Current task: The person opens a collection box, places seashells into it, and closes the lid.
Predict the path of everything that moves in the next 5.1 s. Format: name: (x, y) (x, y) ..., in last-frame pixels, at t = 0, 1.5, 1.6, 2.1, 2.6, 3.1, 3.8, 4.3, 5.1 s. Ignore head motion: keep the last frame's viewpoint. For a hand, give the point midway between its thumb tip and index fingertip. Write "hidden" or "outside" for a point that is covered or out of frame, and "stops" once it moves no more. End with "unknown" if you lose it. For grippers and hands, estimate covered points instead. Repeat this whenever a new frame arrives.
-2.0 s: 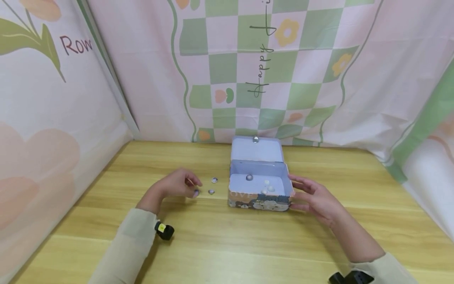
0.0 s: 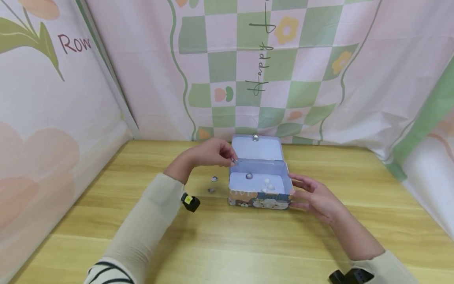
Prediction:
small purple-gray seashell: (235, 163) (238, 176) stops
small white and purple seashell: (214, 178) (214, 178) (214, 178) (214, 178) (214, 179) (214, 182) (214, 175) (217, 166) (242, 157)
left hand: (245, 164) (236, 160) (233, 163) (225, 175) (225, 181) (224, 183) (223, 177) (227, 167) (251, 158)

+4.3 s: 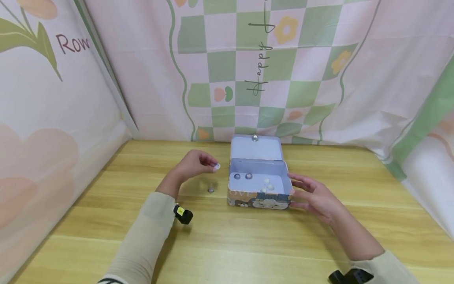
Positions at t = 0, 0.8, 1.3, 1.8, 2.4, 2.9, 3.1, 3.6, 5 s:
small white and purple seashell: (216, 166) (241, 157) (252, 153) (258, 182) stops
small purple-gray seashell: (211, 190) (211, 190) (211, 190) (211, 190) (211, 190) (211, 190) (211, 190) (211, 191) (212, 180)
left hand: (226, 167) (251, 158) (260, 157) (268, 158) (261, 156) (239, 167) (232, 175) (224, 191) (224, 179)

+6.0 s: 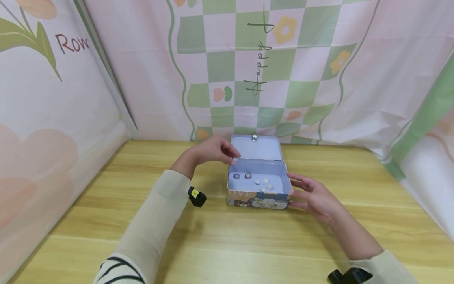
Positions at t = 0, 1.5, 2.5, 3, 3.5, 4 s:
small purple-gray seashell: (233, 160) (260, 189) stops
left hand: (246, 161) (262, 161) (242, 160) (231, 157) (231, 158) (233, 153)
right hand: (298, 183) (297, 183) (301, 177) (301, 168) (299, 157) (293, 153)

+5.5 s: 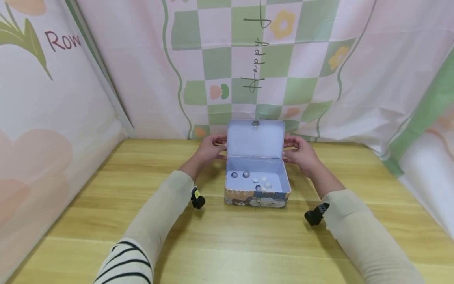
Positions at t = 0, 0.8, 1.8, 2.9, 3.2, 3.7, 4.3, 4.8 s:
bear-print tin box with hinged lid: (256, 170) (257, 170) (257, 176) (257, 178) (256, 177) (260, 178) stops
left hand: (238, 141) (238, 134) (237, 152) (241, 171) (240, 165) (243, 162) (245, 176) (245, 190)
right hand: (292, 146) (296, 144) (300, 155) (295, 172) (296, 172) (277, 180) (272, 192) (270, 208)

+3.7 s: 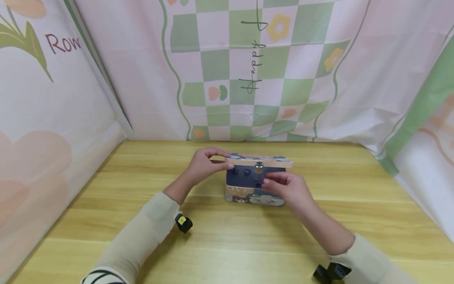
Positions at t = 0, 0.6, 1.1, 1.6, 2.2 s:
left hand: (241, 162) (243, 176) (244, 189) stops
right hand: (275, 179) (270, 191) (268, 207) (267, 207) (290, 207)

